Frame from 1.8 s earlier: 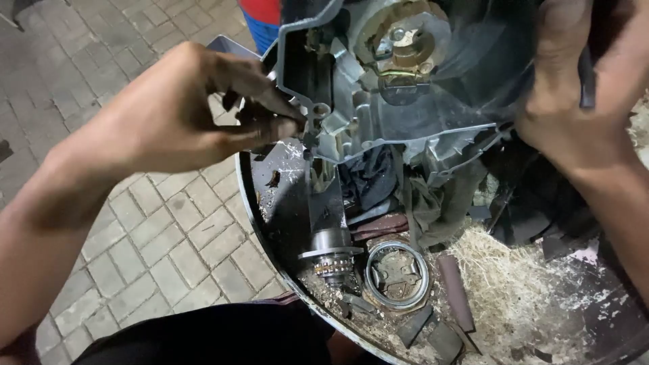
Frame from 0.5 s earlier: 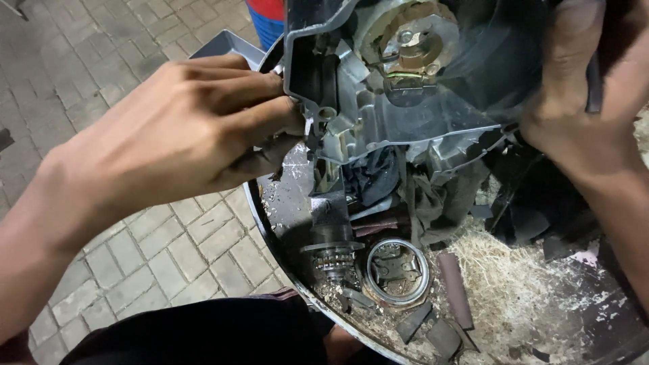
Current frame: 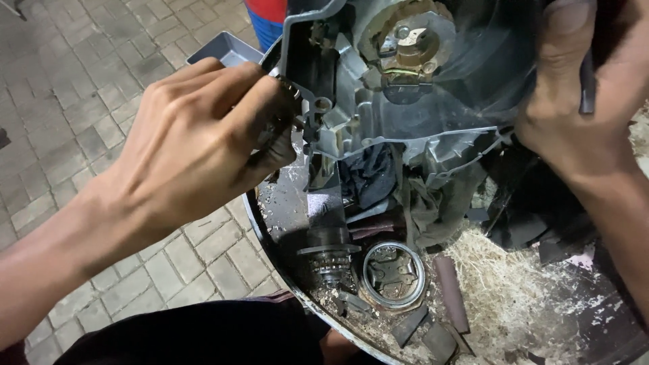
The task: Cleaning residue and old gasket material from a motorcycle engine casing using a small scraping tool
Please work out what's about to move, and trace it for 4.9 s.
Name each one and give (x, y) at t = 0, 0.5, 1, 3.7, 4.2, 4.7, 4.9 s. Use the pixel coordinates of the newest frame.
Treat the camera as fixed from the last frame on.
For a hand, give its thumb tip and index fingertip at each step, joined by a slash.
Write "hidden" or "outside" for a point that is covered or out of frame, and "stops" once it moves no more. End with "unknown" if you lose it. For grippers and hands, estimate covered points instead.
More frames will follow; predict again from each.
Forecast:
grey metal engine casing: (414, 69) hidden hidden hidden (416, 61) (418, 54) (416, 50)
thin metal scraping tool: (587, 79) hidden hidden hidden (594, 72) (605, 59) (603, 55)
left hand: (284, 123)/(274, 93) (236, 59)/(198, 35) (247, 130)/(244, 124) (287, 141)/(289, 124) (263, 134)/(256, 131) (263, 124)/(259, 146) (262, 125)/(256, 147)

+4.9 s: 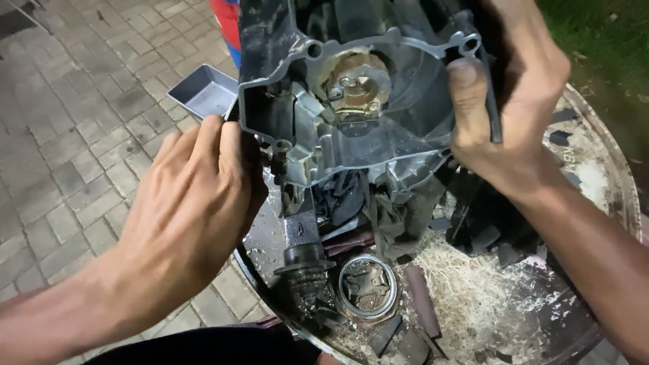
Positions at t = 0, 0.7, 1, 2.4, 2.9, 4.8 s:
grey metal engine casing: (360, 96) (357, 87) (358, 77) (361, 94) stops
thin metal scraping tool: (491, 99) (484, 66) (484, 58) (464, 69) (463, 76) (584, 64)
left hand: (239, 160)/(234, 179) (255, 136)/(247, 139) (260, 148)/(241, 142) (312, 138)/(296, 126) (334, 161)/(255, 82) (322, 134)/(295, 52)
right hand: (461, 59)/outside (425, 62)/outside (437, 67)/outside (430, 79)/(460, 34) (430, 86)/(451, 46) (482, 55)/(485, 30)

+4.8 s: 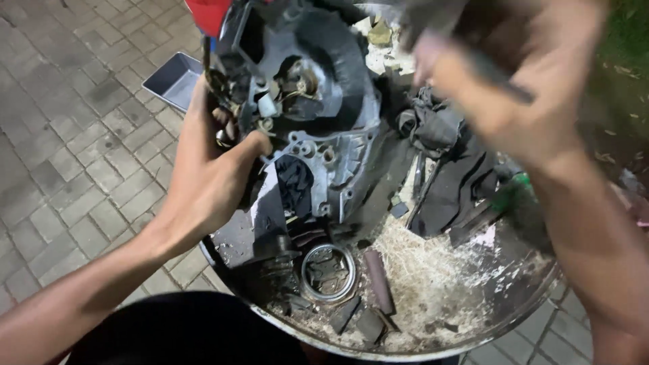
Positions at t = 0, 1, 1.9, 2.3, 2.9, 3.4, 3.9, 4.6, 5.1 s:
grey metal engine casing: (302, 101) (246, 117) (227, 124) (229, 127) (234, 124) (234, 124) (232, 126) (229, 124) (225, 126)
thin metal scraping tool: (492, 73) (395, 148) (366, 199) (368, 205) (374, 198) (379, 191) (378, 188) (368, 213) (369, 208)
left hand: (266, 142)/(236, 61) (222, 185)/(187, 141) (221, 192)/(176, 149) (234, 206)/(173, 161) (237, 209)/(183, 165) (237, 210)/(182, 165) (232, 210)/(186, 170) (230, 207)/(181, 164) (230, 206)/(171, 157)
right hand: (406, 64)/(405, 41) (373, 164)/(359, 152) (353, 199)/(345, 196) (350, 198)/(344, 198) (350, 191)/(344, 188) (352, 196)/(345, 197) (353, 194)/(343, 196) (344, 206)/(338, 206) (346, 203)/(336, 200)

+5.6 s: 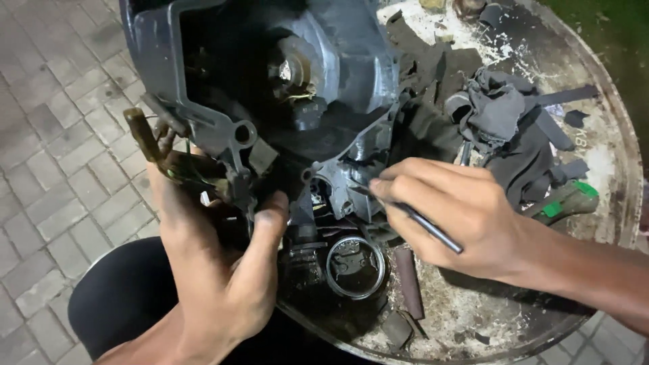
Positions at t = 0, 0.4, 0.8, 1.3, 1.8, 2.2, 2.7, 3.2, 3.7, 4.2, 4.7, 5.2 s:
grey metal engine casing: (272, 91) (273, 81) (274, 75) (276, 83) (274, 75) (276, 79) (272, 84) (274, 82) (277, 94) (275, 98) (280, 107) (274, 92)
thin metal scraping tool: (409, 212) (488, 161) (470, 162) (456, 161) (442, 166) (439, 172) (425, 172) (406, 174) (388, 175) (384, 178) (439, 156) (425, 151)
left hand: (267, 196)/(211, 136) (264, 191)/(215, 136) (263, 188)/(216, 137) (266, 193)/(214, 141) (270, 196)/(216, 143) (269, 196)/(218, 147) (279, 205)/(206, 149) (281, 199)/(221, 123) (288, 210)/(226, 138) (289, 211)/(213, 134) (280, 205)/(223, 133) (258, 182)/(209, 111)
right hand: (392, 201)/(382, 200) (454, 160)/(449, 150) (453, 172)/(441, 159) (434, 175)/(429, 158) (442, 170)/(419, 159) (437, 179)/(421, 153) (440, 180)/(409, 165) (419, 201)/(386, 179) (405, 197)/(388, 187) (416, 199)/(397, 206) (420, 164)/(411, 154) (429, 162)/(413, 150)

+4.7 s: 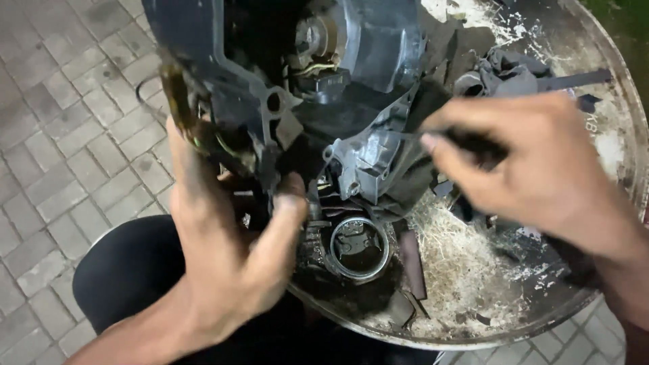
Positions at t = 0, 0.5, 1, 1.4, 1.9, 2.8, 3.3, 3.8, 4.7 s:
grey metal engine casing: (294, 73) (287, 58) (273, 37) (282, 53) (392, 17) (352, 32) (363, 26) (377, 28) (378, 33)
thin metal scraping tool: (451, 137) (437, 131) (384, 146) (390, 152) (406, 145) (438, 131) (457, 156) (426, 147) (424, 145)
left hand: (290, 177)/(234, 98) (268, 153)/(220, 76) (272, 164)/(210, 98) (276, 174)/(234, 116) (353, 110)/(353, 38) (307, 95)/outside (314, 113)/(312, 15) (333, 131)/(325, 37) (339, 144)/(329, 59)
right hand: (431, 145)/(422, 134) (441, 143)/(425, 130) (433, 163)/(389, 151) (440, 182)/(398, 161) (432, 171)/(434, 158) (450, 146)/(440, 129) (455, 148)/(418, 131) (438, 164)/(427, 146) (445, 166)/(434, 159)

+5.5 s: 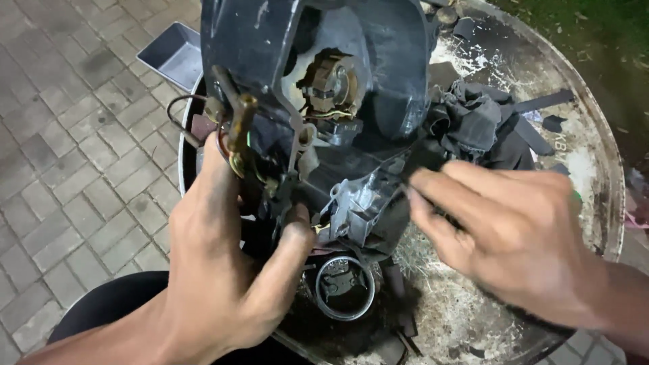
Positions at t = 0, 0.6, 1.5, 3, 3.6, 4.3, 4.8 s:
grey metal engine casing: (319, 109) (320, 106) (359, 111) (343, 116) (364, 110) (351, 101) (344, 103)
thin metal scraping tool: (416, 193) (433, 193) (465, 116) (433, 37) (467, 118) (430, 106) (433, 135)
left hand: (295, 210)/(284, 136) (292, 206)/(283, 162) (291, 138)/(282, 43) (269, 127)/(261, 77) (298, 113)/(259, 81) (280, 147)/(294, 102) (278, 141)/(299, 104)
right hand: (421, 197)/(409, 199) (419, 189)/(424, 190) (462, 109)/(465, 103) (413, 98)/(430, 78) (459, 133)/(454, 111) (415, 123)/(411, 114) (450, 117)/(409, 138)

